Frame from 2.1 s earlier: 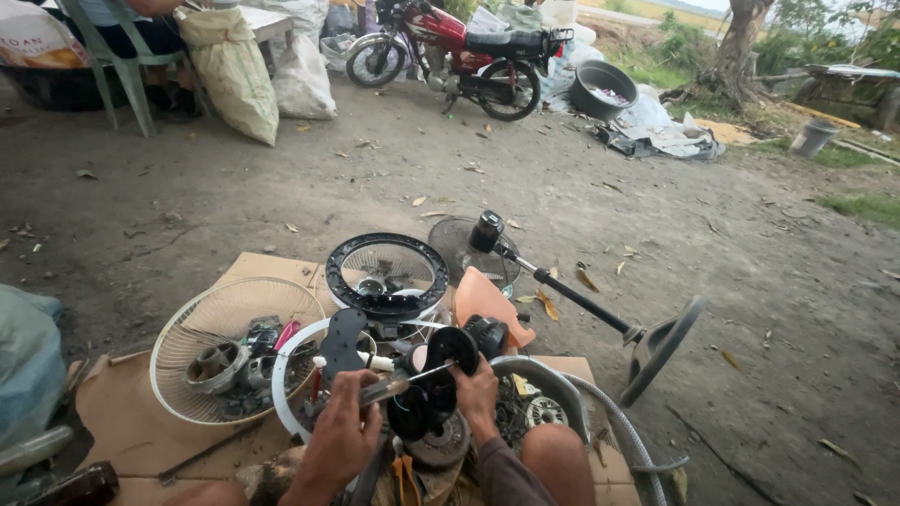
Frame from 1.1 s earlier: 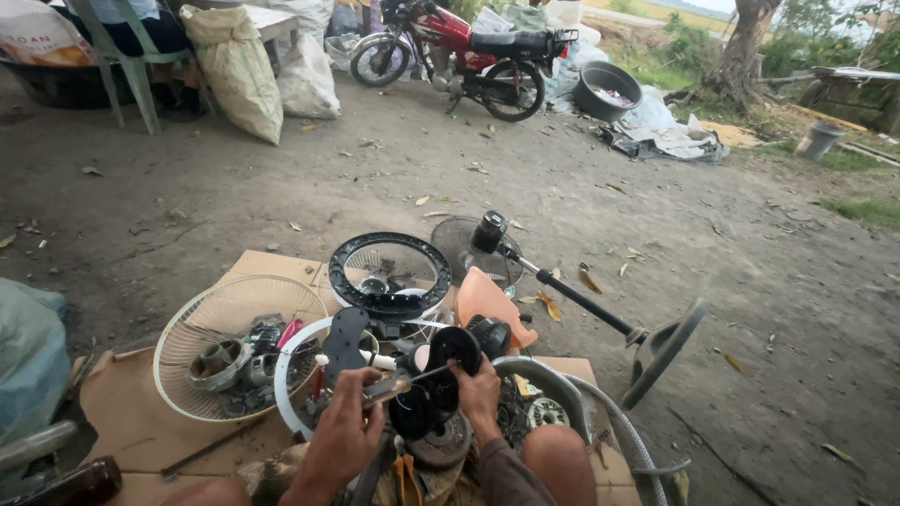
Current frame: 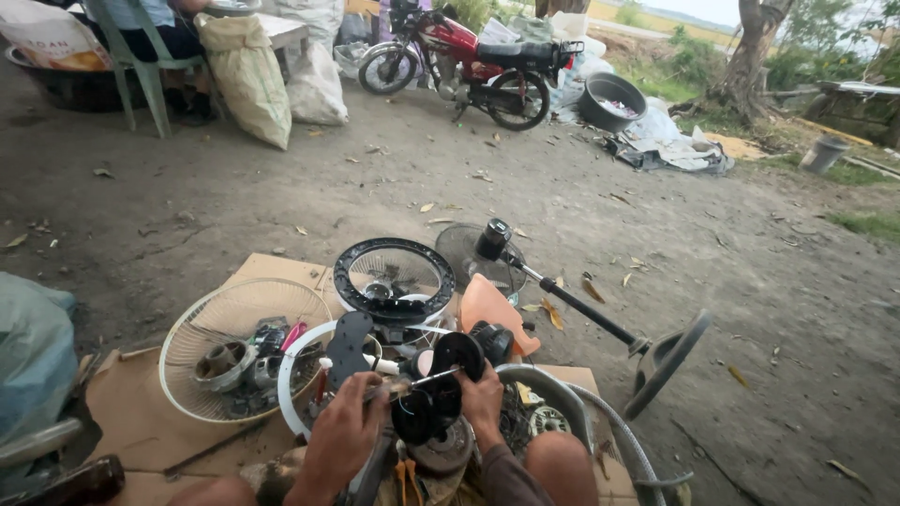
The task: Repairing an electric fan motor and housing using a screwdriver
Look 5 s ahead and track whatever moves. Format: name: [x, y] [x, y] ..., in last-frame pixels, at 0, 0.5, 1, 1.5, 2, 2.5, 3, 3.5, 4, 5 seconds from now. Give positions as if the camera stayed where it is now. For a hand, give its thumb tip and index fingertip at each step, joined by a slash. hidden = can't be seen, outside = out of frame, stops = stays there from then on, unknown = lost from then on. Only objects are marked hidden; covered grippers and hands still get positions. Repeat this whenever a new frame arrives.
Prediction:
left hand: [385, 395]/[378, 386] [383, 402]/[376, 386] [383, 411]/[379, 375] [386, 417]/[381, 383] [384, 410]/[371, 379] [386, 401]/[368, 377] [380, 394]/[379, 391] [381, 402]/[373, 394] [382, 404]/[380, 377] [382, 413]/[382, 374]

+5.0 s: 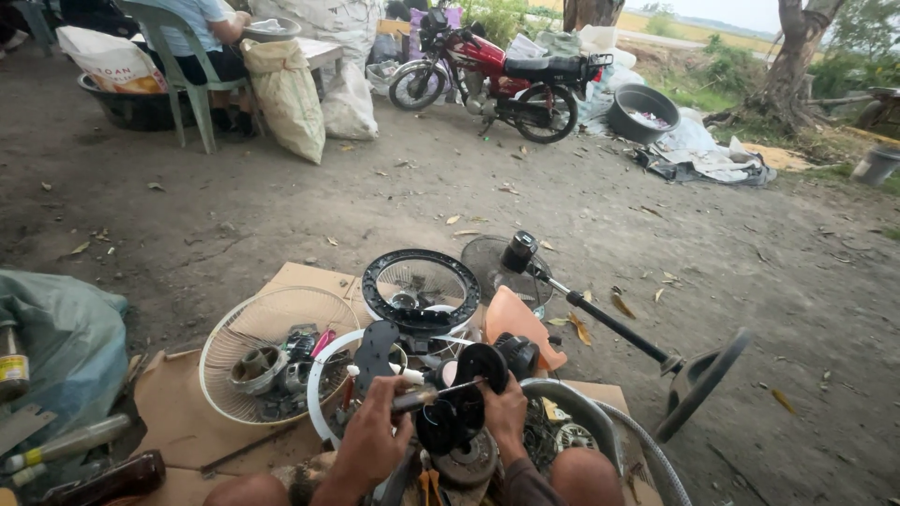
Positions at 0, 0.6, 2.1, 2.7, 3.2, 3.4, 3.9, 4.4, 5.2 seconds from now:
clear-handled screwdriver: [435, 395] [435, 396] [433, 398] [430, 405] [429, 409] [427, 410] [427, 414] [423, 410] [420, 396]
left hand: [407, 420]/[408, 381] [407, 417]/[405, 383] [410, 422]/[399, 390] [415, 417]/[398, 414] [415, 434]/[402, 412] [415, 415]/[396, 434] [407, 423]/[394, 429] [398, 415]/[392, 425] [413, 403]/[409, 401]

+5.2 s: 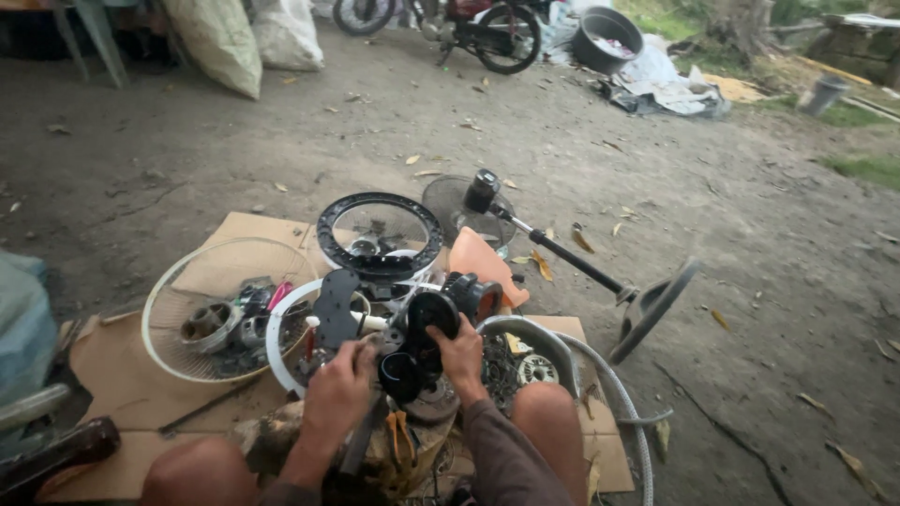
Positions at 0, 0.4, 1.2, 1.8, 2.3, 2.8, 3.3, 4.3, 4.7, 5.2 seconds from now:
clear-handled screwdriver: [377, 344] [376, 344] [391, 353] [390, 352] [388, 353] [387, 349] [385, 348] [392, 332] stops
left hand: [370, 353]/[366, 350] [366, 368]/[358, 342] [377, 380]/[377, 351] [375, 382]/[378, 354] [370, 377]/[384, 364] [357, 371]/[379, 356] [372, 371]/[382, 347] [365, 348]/[364, 329] stops
right hand: [431, 331]/[443, 314] [451, 324]/[471, 276] [439, 320]/[456, 297] [437, 320]/[456, 295] [437, 323]/[452, 300] [435, 324]/[450, 303] [434, 323]/[449, 303] [445, 322]/[462, 301] stops

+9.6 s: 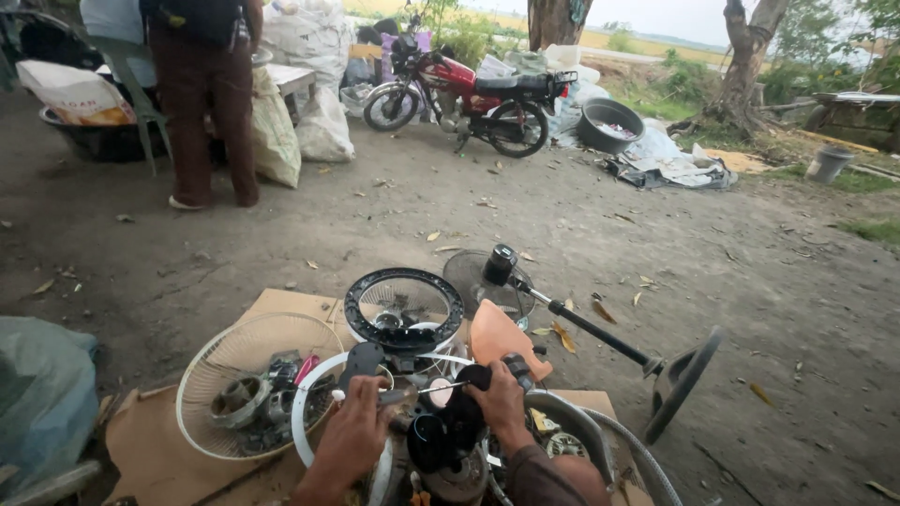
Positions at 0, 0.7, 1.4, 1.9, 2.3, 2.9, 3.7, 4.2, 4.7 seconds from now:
left hand: [388, 411]/[382, 385] [391, 411]/[382, 387] [385, 413]/[383, 384] [385, 406]/[377, 382] [385, 399]/[375, 392] [384, 398]/[373, 392] [387, 406]/[382, 383] [386, 392]/[378, 381] [386, 393]/[378, 388]

